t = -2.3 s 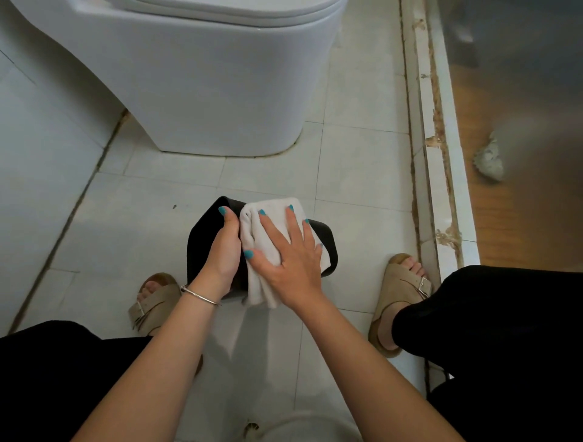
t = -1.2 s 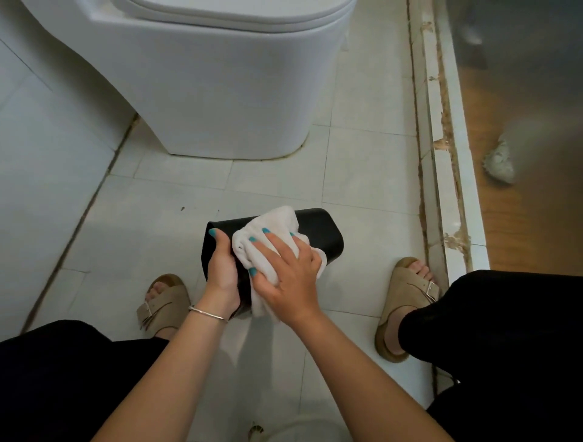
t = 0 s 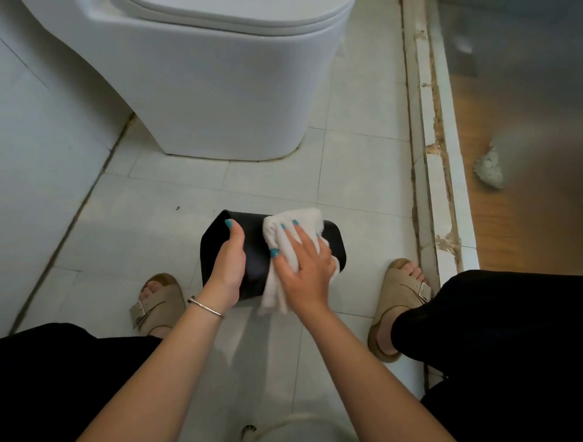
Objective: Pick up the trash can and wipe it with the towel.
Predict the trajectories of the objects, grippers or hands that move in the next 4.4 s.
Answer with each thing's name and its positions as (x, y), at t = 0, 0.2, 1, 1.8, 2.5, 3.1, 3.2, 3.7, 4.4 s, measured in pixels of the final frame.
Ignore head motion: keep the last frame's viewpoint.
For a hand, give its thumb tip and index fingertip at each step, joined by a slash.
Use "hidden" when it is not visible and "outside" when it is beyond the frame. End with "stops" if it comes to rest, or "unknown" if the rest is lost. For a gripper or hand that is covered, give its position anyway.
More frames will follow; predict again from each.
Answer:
black trash can: (264, 255) (268, 253) (264, 230) (273, 227) (268, 222) (269, 223) (268, 225) (259, 220) (263, 221)
white towel: (293, 248) (325, 252) (307, 241) (290, 211) (313, 233) (291, 209) (283, 207) (305, 229) (269, 228)
left hand: (234, 216)/(265, 235) (245, 217)/(253, 244) (275, 260)/(254, 193) (267, 249)/(276, 217) (260, 247)/(254, 203) (266, 251)/(274, 217) (262, 253)/(273, 226) (250, 247)/(249, 218) (247, 246)/(254, 237)
right hand: (280, 251)/(283, 226) (317, 246)/(330, 226) (312, 221)/(319, 214) (274, 206)/(279, 180) (312, 213)/(319, 206) (282, 200)/(290, 178) (269, 207)/(273, 180) (300, 223)/(306, 203) (251, 241)/(254, 213)

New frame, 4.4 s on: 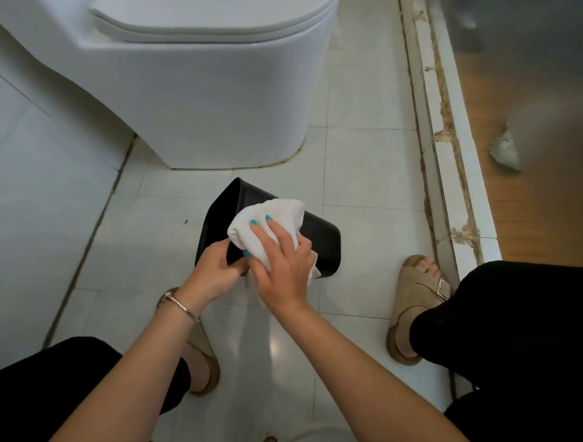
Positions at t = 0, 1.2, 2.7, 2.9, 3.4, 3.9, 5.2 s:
black trash can: (264, 231) (271, 238) (269, 265) (266, 268) (264, 264) (260, 257) (261, 253)
white towel: (271, 239) (325, 242) (341, 271) (345, 274) (326, 281) (316, 288) (295, 268)
left hand: (251, 259)/(256, 248) (242, 254)/(246, 241) (257, 262)/(259, 209) (265, 263)/(258, 206) (259, 262)/(242, 205) (260, 266)/(251, 203) (254, 261)/(239, 202)
right hand: (253, 254)/(254, 225) (326, 241)/(322, 214) (354, 245)/(351, 236) (359, 248)/(356, 240) (337, 256)/(337, 246) (316, 261)/(322, 249) (286, 247)/(288, 232)

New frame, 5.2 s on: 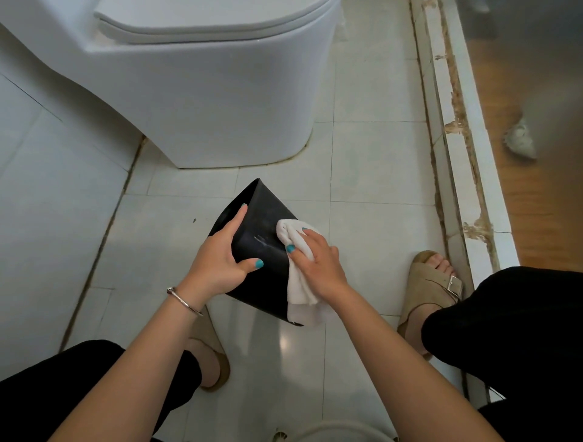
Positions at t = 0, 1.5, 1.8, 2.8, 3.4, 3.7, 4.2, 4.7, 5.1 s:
white towel: (302, 266) (322, 274) (304, 255) (308, 247) (305, 252) (309, 261) (278, 227) (301, 249) (310, 258)
left hand: (260, 260)/(243, 202) (269, 266)/(260, 203) (280, 261)/(269, 199) (278, 268)/(264, 205) (269, 272)/(255, 209) (270, 277)/(255, 213) (267, 260)/(273, 216) (265, 269)/(257, 207) (263, 274)/(252, 211)
right hand: (292, 246)/(294, 230) (317, 245)/(316, 245) (296, 222)/(294, 211) (296, 212)/(290, 216) (299, 220)/(305, 216) (311, 227)/(311, 228) (264, 212)/(286, 183) (292, 238)/(303, 210) (304, 240)/(317, 219)

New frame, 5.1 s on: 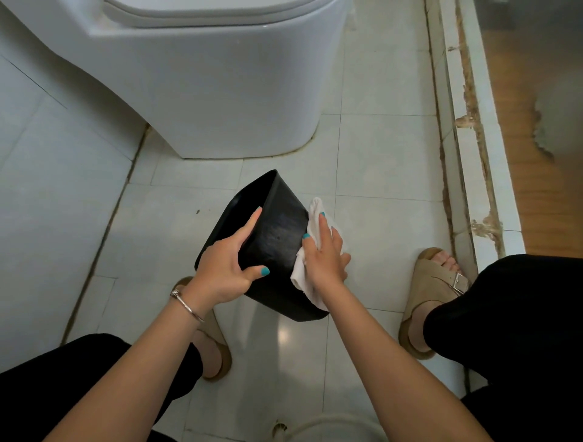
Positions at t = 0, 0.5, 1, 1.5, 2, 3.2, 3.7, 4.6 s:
white towel: (315, 252) (281, 226) (318, 247) (278, 212) (322, 245) (316, 240) (293, 236) (298, 253)
left hand: (268, 266)/(258, 202) (269, 260)/(259, 199) (265, 265)/(254, 202) (280, 267)/(273, 220) (274, 274)/(264, 210) (270, 273)/(258, 211) (277, 260)/(269, 202) (269, 271)/(261, 209)
right hand: (310, 233)/(322, 212) (269, 217)/(276, 185) (314, 230)/(321, 211) (273, 199)/(277, 168) (326, 224)/(328, 206) (318, 217)/(310, 204) (289, 220)/(292, 191) (292, 245)/(297, 212)

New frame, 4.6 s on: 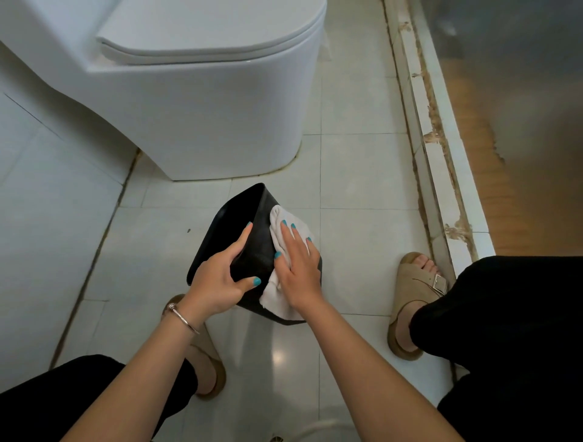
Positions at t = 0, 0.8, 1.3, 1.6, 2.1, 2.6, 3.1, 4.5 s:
white towel: (286, 261) (267, 254) (308, 276) (290, 267) (284, 228) (304, 260) (302, 263) (302, 257)
left hand: (259, 279)/(249, 220) (263, 268)/(265, 225) (252, 272)/(248, 216) (249, 268)/(241, 214) (259, 260)/(239, 210) (255, 266)/(240, 214) (262, 272)/(249, 217) (255, 278)/(238, 224)
right hand: (280, 254)/(283, 222) (262, 259)/(255, 220) (305, 276)/(302, 245) (283, 270)/(281, 236) (293, 221)/(297, 180) (324, 244)/(324, 216) (292, 251)/(305, 226) (294, 240)/(301, 222)

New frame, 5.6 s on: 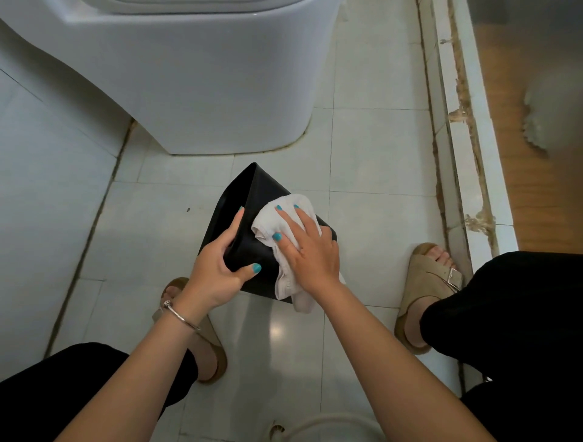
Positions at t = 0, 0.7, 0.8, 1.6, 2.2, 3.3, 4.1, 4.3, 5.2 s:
black trash can: (264, 237) (267, 239) (267, 238) (264, 238) (264, 235) (271, 233) (268, 229) (266, 228) (259, 225)
white towel: (291, 242) (277, 227) (280, 225) (268, 228) (282, 227) (325, 251) (264, 228) (272, 226) (301, 236)
left hand: (257, 267)/(242, 208) (273, 260)/(258, 212) (272, 258)/(253, 205) (256, 251)/(240, 206) (261, 246)/(234, 198) (260, 268)/(251, 208) (253, 258)/(254, 218) (253, 262)/(238, 200) (261, 251)/(250, 184)
right hand: (280, 233)/(283, 205) (262, 211)/(263, 180) (268, 206)/(267, 177) (251, 210)/(252, 186) (265, 195)/(269, 178) (328, 230)/(332, 218) (252, 212)/(255, 185) (264, 210)/(265, 186) (299, 208)/(301, 197)

